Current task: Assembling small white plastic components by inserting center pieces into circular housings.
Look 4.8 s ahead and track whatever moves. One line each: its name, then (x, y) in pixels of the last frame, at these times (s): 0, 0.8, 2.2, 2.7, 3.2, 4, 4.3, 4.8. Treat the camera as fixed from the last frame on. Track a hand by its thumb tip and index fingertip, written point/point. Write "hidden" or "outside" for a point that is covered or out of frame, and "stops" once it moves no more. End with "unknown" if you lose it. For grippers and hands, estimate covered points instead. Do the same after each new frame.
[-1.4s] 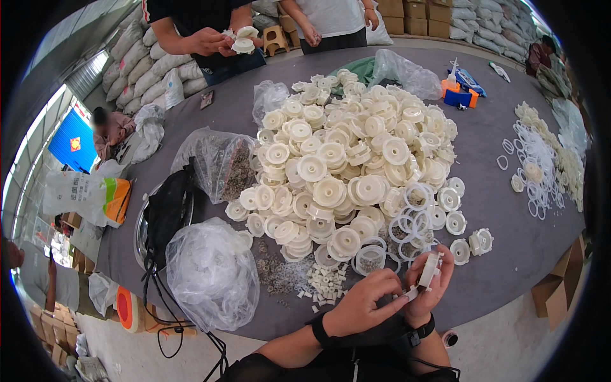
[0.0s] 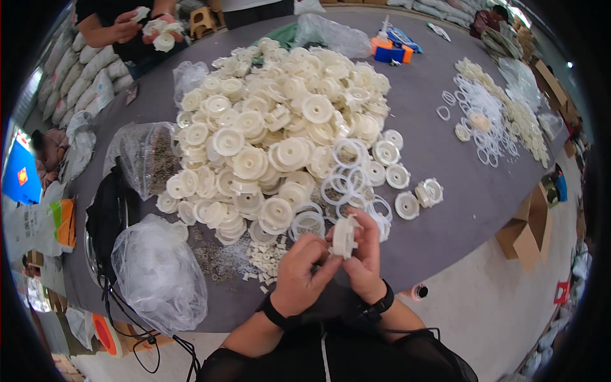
white circular plastic housing: (344, 237) (427, 211) stops
white circular plastic housing: hidden (371, 230) (330, 255) hidden hidden (320, 228) (308, 214) (334, 205)
thin white plastic rings: (378, 216) (378, 216) (335, 235) (333, 245) (336, 245) (324, 243) stops
left hand: (339, 259)/(328, 261) (351, 273)/(347, 268) (318, 249)/(316, 223) (318, 267)/(316, 259) (329, 263)/(329, 251) (296, 223)/(305, 218) (291, 218)/(298, 211) (330, 236)/(323, 211)
right hand: (341, 262)/(348, 209) (441, 189)/(455, 177) (342, 238)/(347, 211) (349, 244)/(350, 223) (343, 246)/(345, 221) (349, 210)/(344, 190) (340, 215)/(331, 187) (335, 214)/(334, 179)

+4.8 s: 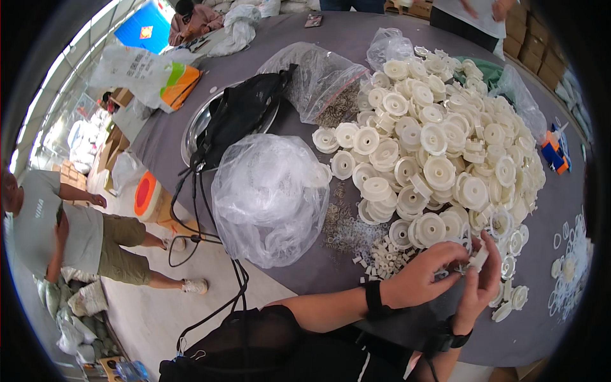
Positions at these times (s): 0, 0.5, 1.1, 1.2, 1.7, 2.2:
white circular plastic housing: (476, 260) (464, 260) (511, 287) (505, 292) hidden hidden
left hand: (455, 280)/(467, 257) (451, 279)/(460, 254) (444, 264)/(456, 228) (446, 268)/(460, 232) (440, 268)/(456, 241) (440, 264)/(452, 238)
right hand: (470, 267)/(487, 239) (463, 272)/(471, 241) (501, 279)/(517, 268) (500, 282)/(514, 273) (494, 282)/(503, 272) (497, 274)/(509, 263)

